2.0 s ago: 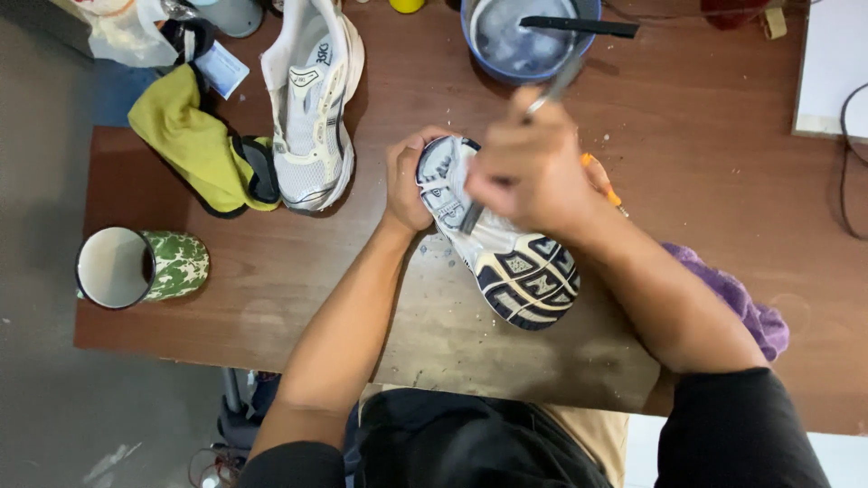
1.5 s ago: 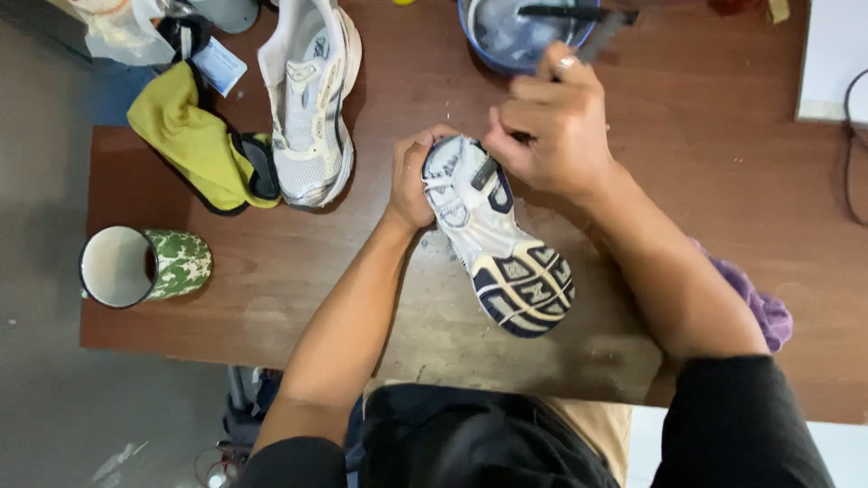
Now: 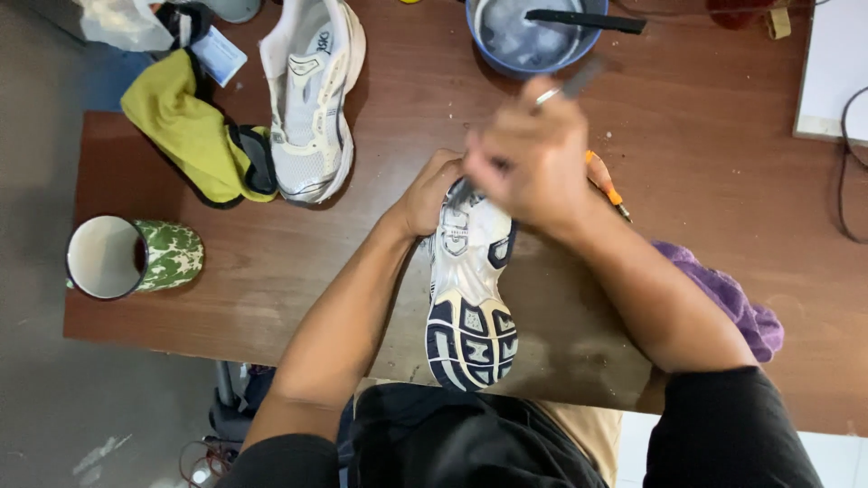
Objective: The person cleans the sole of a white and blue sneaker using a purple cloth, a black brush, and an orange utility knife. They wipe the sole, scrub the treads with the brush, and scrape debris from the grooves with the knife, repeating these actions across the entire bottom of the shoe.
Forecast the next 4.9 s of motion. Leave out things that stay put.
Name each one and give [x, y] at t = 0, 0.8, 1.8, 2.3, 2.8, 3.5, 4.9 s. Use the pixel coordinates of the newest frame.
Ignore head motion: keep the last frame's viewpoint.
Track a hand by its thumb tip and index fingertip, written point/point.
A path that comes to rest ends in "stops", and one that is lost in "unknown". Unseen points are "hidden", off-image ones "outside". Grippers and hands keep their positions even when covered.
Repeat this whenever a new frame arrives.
white sneaker with navy tread: [469, 282] [461, 281] [464, 283] [463, 287] [466, 268] [465, 275] [447, 286]
black brush: [529, 136] [519, 148] [552, 121] [480, 184] [535, 117] [510, 159] [498, 180]
left hand: [464, 159]/[473, 198] [466, 162]/[449, 190] [472, 171]/[467, 197] [472, 198]/[466, 192] [451, 148]/[469, 181] [444, 155]/[470, 182] [463, 163]/[456, 198]
right hand: [460, 152]/[497, 180] [461, 154]/[504, 184] [487, 125]/[516, 168] [436, 199]/[476, 215] [473, 131]/[508, 164] [460, 159]/[493, 190] [454, 196]/[492, 214]

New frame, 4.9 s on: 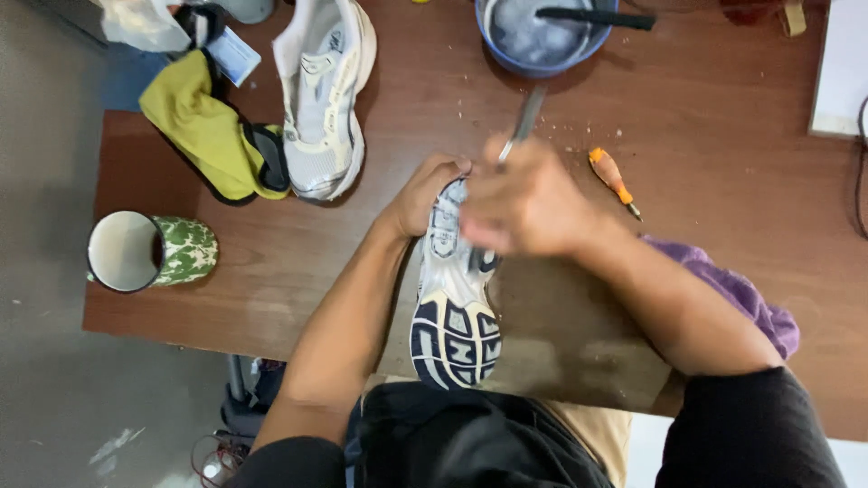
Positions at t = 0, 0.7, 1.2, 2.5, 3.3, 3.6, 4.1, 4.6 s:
black brush: [507, 176] [530, 147] [546, 125] [524, 168] [514, 169] [518, 164] [529, 146] [495, 183]
left hand: [472, 160]/[465, 195] [462, 158]/[479, 192] [466, 154]/[482, 193] [468, 165]/[478, 202] [467, 162]/[487, 187] [467, 165]/[484, 191] [471, 160]/[469, 202] [464, 156]/[470, 189]
right hand: [463, 192]/[501, 210] [480, 150]/[514, 182] [491, 139]/[523, 164] [470, 182]/[499, 209] [472, 184]/[509, 202] [477, 176]/[512, 201] [463, 184]/[508, 203] [452, 201]/[489, 219]

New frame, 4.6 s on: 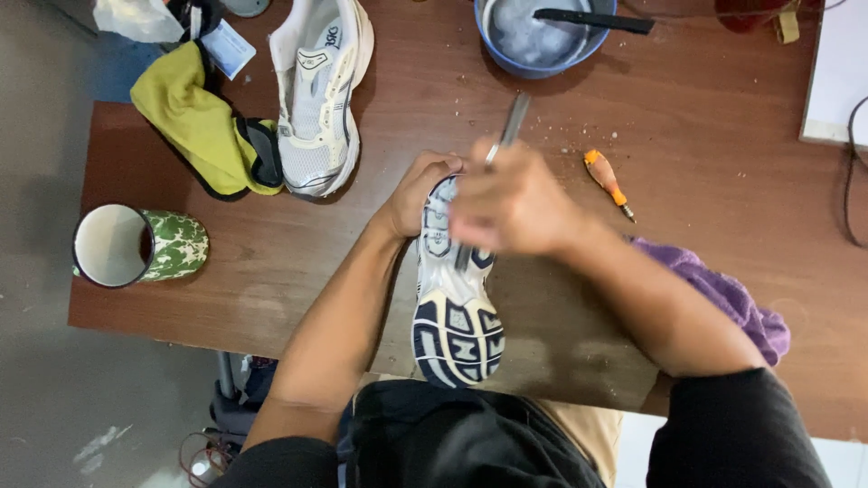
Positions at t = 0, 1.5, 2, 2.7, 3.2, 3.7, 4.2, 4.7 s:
white sneaker with navy tread: [456, 281] [471, 262] [469, 262] [466, 265] [469, 267] [475, 265] [474, 264] [473, 274]
black brush: [492, 182] [586, 73] [594, 42] [580, 33] stops
purple cloth: [722, 294] [722, 294] [722, 294] [665, 302] [501, 236] [438, 180] [463, 177] [459, 207]
left hand: [461, 154]/[467, 187] [446, 142]/[480, 165] [455, 139]/[491, 176] [442, 133]/[482, 178] [444, 142]/[478, 174] [443, 154]/[462, 143] [451, 172]/[455, 145] [463, 194]/[452, 166]
right hand: [449, 198]/[485, 218] [556, 54]/[576, 89] [616, 61]/[617, 26] [647, 327]/[677, 271] [509, 209]/[509, 160] [432, 131]/[449, 141] [501, 112]/[493, 102] [448, 212]/[463, 167]

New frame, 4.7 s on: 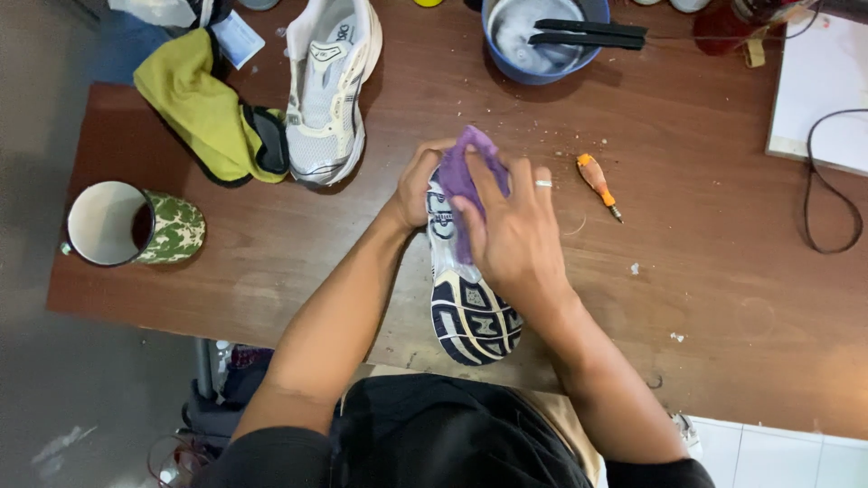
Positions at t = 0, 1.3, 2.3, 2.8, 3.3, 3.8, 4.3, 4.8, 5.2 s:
purple cloth: [473, 187] [461, 184] [473, 234] [484, 242] [486, 239] [493, 242] [503, 235] [498, 240] [478, 222]
left hand: [462, 191]/[451, 164] [465, 176]/[465, 163] [467, 153]/[482, 182] stops
right hand: [457, 197]/[471, 156] [439, 182]/[432, 183] [460, 206]/[453, 207] [474, 215]/[465, 214] [477, 219]/[473, 209] [491, 215]/[477, 206] [499, 206]/[496, 196] [477, 230]/[470, 212] [451, 236]/[440, 237]

